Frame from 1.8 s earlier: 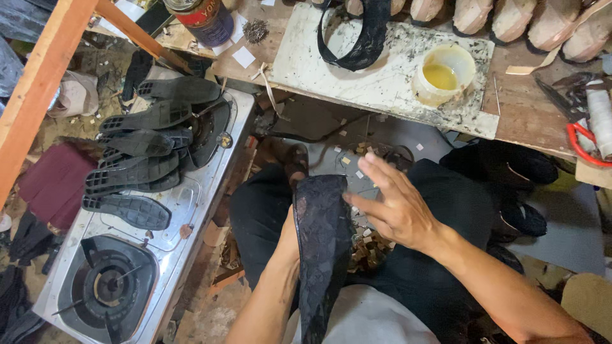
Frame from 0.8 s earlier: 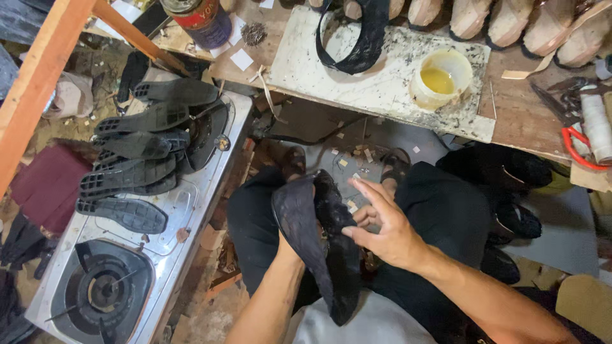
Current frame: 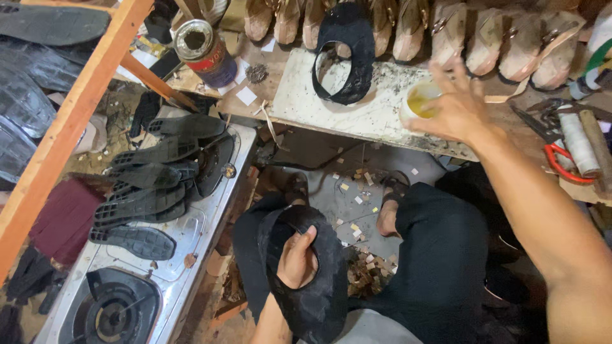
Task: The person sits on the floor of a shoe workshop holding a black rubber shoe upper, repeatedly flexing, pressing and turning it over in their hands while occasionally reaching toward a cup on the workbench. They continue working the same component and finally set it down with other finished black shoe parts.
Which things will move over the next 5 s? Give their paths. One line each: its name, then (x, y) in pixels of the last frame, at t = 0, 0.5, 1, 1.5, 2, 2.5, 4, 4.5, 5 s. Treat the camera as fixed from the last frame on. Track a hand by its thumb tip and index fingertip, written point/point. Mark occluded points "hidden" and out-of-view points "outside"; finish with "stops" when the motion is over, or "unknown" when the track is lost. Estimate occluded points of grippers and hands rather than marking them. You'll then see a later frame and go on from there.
black shoe upper: (311, 272) (322, 274) (319, 275) (320, 260) (318, 260) (315, 265) (310, 270) (309, 263) (315, 280)
left hand: (310, 229)/(320, 232) (326, 223)/(333, 213) (325, 225)/(330, 211) (325, 218)/(336, 212) (332, 233)/(330, 249) (330, 238)/(336, 248) (330, 251)/(340, 261) (331, 253)/(343, 252) (345, 274)/(358, 264)
right hand: (410, 129)/(425, 112) (371, 247)/(355, 228) (377, 242)/(361, 237) (362, 246)/(357, 219) (369, 248)/(355, 234) (372, 247)/(357, 241) (404, 131)/(420, 104) (401, 223)/(391, 217) (371, 253)/(347, 247)

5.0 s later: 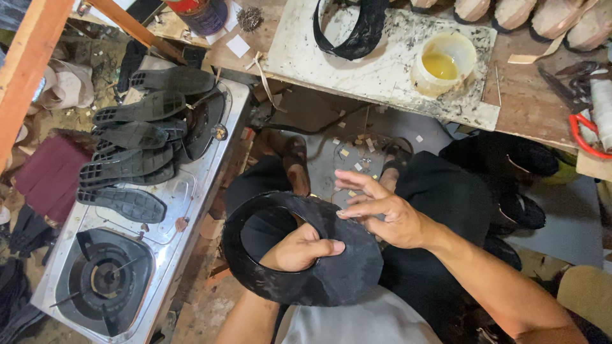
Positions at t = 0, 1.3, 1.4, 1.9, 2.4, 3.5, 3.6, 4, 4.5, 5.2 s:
black shoe upper: (308, 250) (299, 247) (302, 248) (299, 252) (303, 253) (299, 249) (300, 252) (302, 257) (299, 258) (292, 228)
left hand: (339, 246)/(353, 235) (327, 237)/(341, 226) (329, 239)/(342, 228) (324, 220)/(333, 222) (317, 204)/(322, 229) (323, 217)/(333, 208) (326, 221)/(335, 208) (329, 230)/(340, 216) (325, 229)/(336, 216) (286, 193)/(287, 182)
right hand: (367, 224)/(342, 219) (373, 219)/(355, 215) (368, 222)/(350, 215) (368, 214)/(355, 189) (394, 141)/(398, 116) (367, 201)/(347, 186) (368, 197)/(353, 181) (371, 198)/(347, 189) (372, 203)/(350, 192) (417, 105)/(429, 76)

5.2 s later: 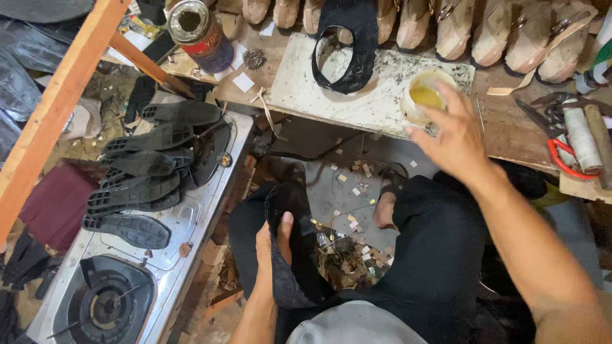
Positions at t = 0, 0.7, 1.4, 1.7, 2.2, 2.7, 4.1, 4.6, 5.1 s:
black shoe upper: (295, 250) (306, 248) (322, 262) (316, 262) (319, 257) (318, 247) stops
left hand: (288, 216)/(289, 206) (307, 216)/(313, 204) (335, 236)/(347, 212) (328, 233)/(337, 209) (327, 226)/(337, 212) (321, 210)/(327, 203) (329, 218)/(330, 222) (323, 222)/(327, 219) (325, 217)/(331, 206)
right hand: (408, 133)/(418, 108) (409, 131)/(422, 134) (370, 208)/(351, 198) (374, 226)/(356, 221) (377, 218)/(357, 212) (350, 244)/(347, 201) (363, 228)/(352, 204) (371, 228)/(348, 218) (368, 229)/(347, 226)

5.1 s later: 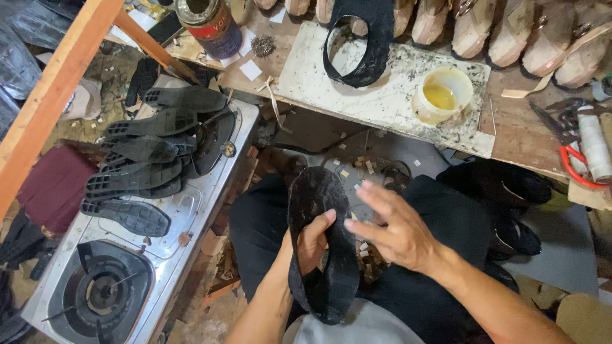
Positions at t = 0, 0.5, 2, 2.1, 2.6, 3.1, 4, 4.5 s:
black shoe upper: (323, 245) (325, 239) (308, 231) (307, 231) (311, 232) (315, 231) (317, 224) (322, 228)
left hand: (329, 213)/(336, 203) (331, 215)/(340, 209) (319, 221)/(322, 225) (322, 217)/(312, 227) (323, 222)/(329, 225) (328, 216)/(320, 229) (333, 215)/(338, 219) (340, 219)/(352, 214)
right hand: (373, 228)/(353, 223) (353, 240)/(355, 202) (451, 119)/(474, 98) (453, 118)/(476, 98) (419, 115)/(439, 91) (418, 125)/(436, 106) (374, 225)/(368, 205) (370, 225)/(358, 209)

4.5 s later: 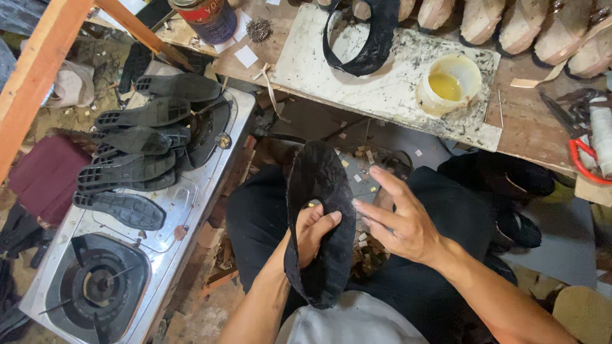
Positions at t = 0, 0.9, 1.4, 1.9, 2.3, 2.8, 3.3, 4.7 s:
black shoe upper: (320, 224) (321, 229) (293, 218) (310, 216) (317, 222) (322, 216) (314, 235) (311, 224)
left hand: (339, 215)/(351, 210) (339, 208)/(342, 210) (317, 217)/(323, 217) (321, 213)/(324, 195) (332, 213)/(342, 205) (328, 206)/(339, 207) (341, 229)/(353, 232) (337, 227)/(351, 225)
right hand: (369, 221)/(357, 206) (351, 233)/(359, 183) (425, 110)/(441, 90) (404, 162)/(410, 154) (361, 238)/(341, 220) (365, 254)/(348, 254) (387, 208)/(373, 205) (381, 214)/(371, 196)

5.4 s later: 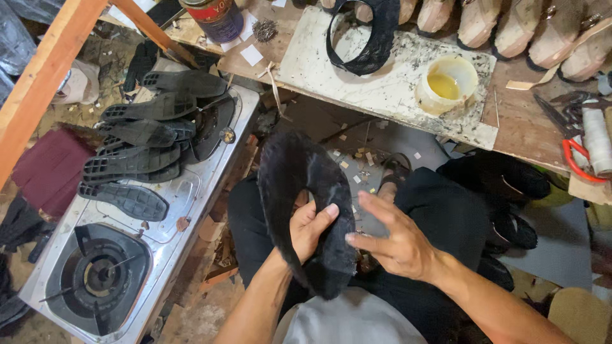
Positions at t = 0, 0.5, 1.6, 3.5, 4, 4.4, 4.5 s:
black shoe upper: (309, 214) (329, 215) hidden hidden hidden hidden hidden
black shoe upper: (367, 32) (367, 32) (367, 32) (367, 32) (367, 32) (389, 26) (378, 41)
left hand: (334, 208)/(346, 207) (336, 204)/(346, 208) (330, 235)/(329, 230) unknown
right hand: (368, 237)/(350, 234) (368, 252)/(358, 256) (521, 305)/(584, 298) (432, 245)/(444, 227) (392, 241)/(400, 224) stops

